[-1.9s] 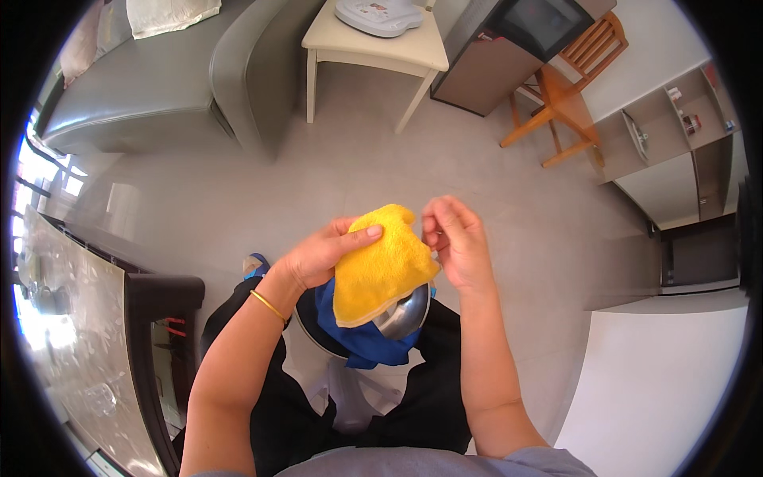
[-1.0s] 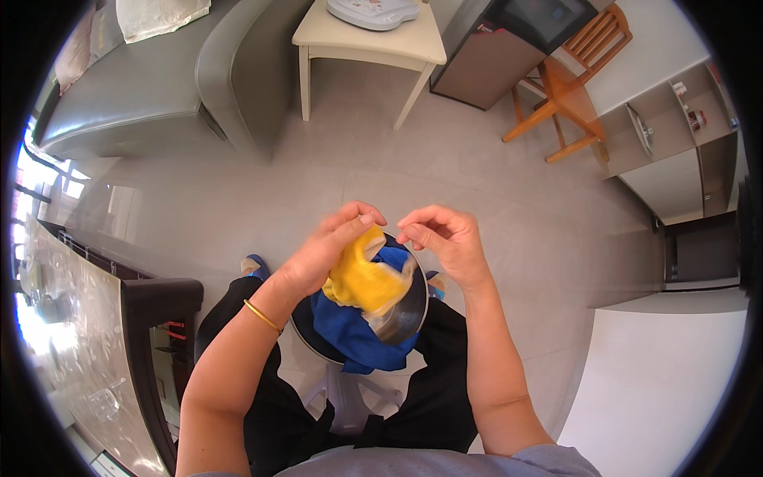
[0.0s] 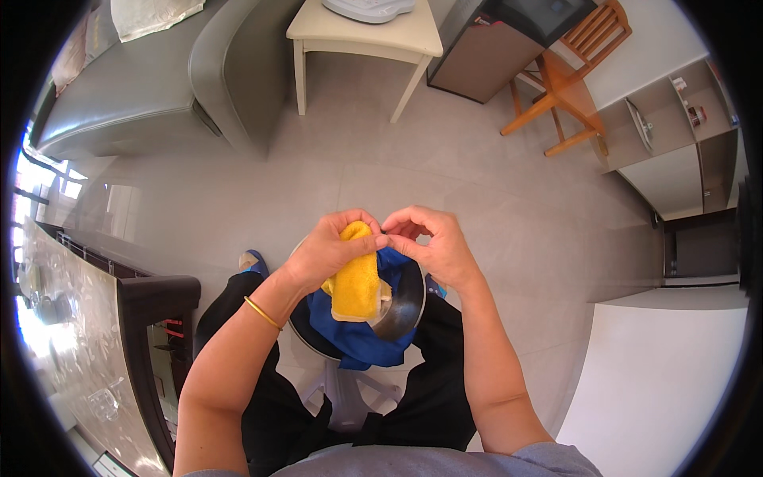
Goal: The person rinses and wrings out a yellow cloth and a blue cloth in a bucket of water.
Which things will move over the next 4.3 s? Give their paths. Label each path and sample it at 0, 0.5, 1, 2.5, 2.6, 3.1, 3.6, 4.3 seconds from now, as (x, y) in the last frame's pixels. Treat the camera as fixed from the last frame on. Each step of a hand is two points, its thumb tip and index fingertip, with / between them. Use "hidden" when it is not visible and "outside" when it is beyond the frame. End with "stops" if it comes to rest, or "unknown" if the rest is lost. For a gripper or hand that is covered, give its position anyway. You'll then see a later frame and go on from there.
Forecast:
yellow cloth with beige backing: (356, 273) (363, 244) (339, 277) (331, 260) (350, 261) (347, 260) (348, 259) (343, 265)
left hand: (388, 239)/(378, 238) (343, 192)/(351, 196) (342, 196)/(351, 217) (339, 201)/(336, 222) (343, 190)/(343, 216) (346, 197)/(352, 213) (348, 196)/(348, 217) (347, 195)/(344, 221)
right hand: (387, 237)/(389, 230) (384, 219)/(385, 219) (340, 248)/(332, 234) (326, 260)/(318, 243) (364, 225)/(362, 208) (367, 226)/(364, 203) (367, 225)/(362, 207) (353, 239)/(345, 217)

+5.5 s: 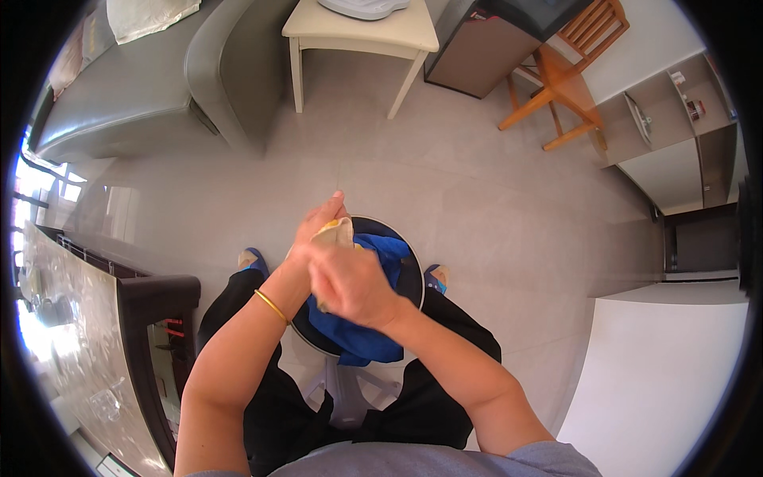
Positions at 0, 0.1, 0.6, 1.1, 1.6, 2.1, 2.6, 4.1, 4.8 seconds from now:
yellow cloth with beige backing: (335, 240) (334, 242) (337, 248) (345, 249) (335, 248) (337, 249) (333, 247) (351, 270) (356, 296)
left hand: (341, 192)/(334, 218) (339, 195)/(330, 221) (339, 193)/(334, 220) (331, 184)/(336, 206) (340, 198)/(338, 221) (346, 201)/(344, 227) (340, 202)/(338, 223) (357, 211)/(369, 225) (345, 219)/(334, 218)
right hand: (316, 266)/(306, 245) (317, 270)/(304, 251) (311, 279)/(297, 268) (366, 206)/(365, 197) (304, 273)/(311, 272) (302, 285)/(318, 283) (303, 278)/(321, 280) (361, 230)/(377, 241) (355, 287)/(368, 287)

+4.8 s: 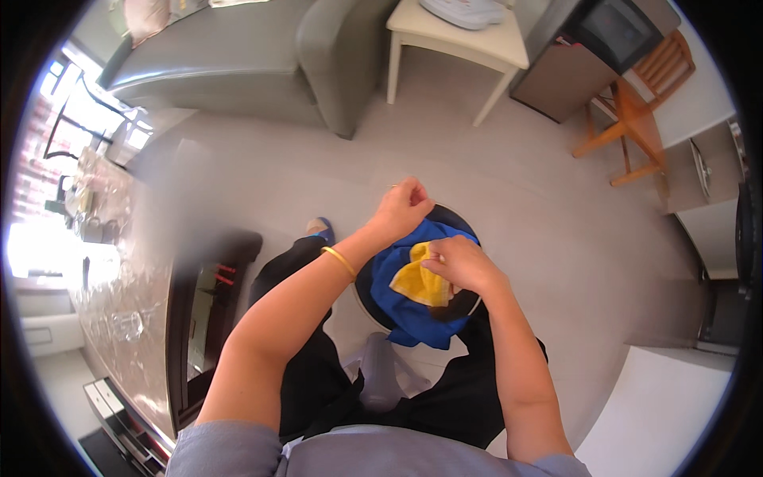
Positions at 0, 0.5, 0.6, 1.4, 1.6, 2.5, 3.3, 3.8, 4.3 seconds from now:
yellow cloth with beige backing: (421, 278) (430, 273) (439, 266) (427, 265) stops
left hand: (431, 202)/(420, 199) (414, 261)/(407, 249) (411, 294)/(408, 280) (314, 288)/(306, 269) (304, 252)/(301, 254) (298, 243)/(309, 250) (287, 242)/(291, 237) (304, 320)/(313, 306) (309, 296)/(322, 292)
right hand: (427, 265)/(438, 269) (445, 238)/(453, 244) (457, 232)/(461, 238) (510, 329)/(512, 325) (511, 330)/(509, 325) (527, 334)/(514, 332) (532, 338)/(524, 334) (511, 371)/(510, 363) (526, 361)/(519, 354)

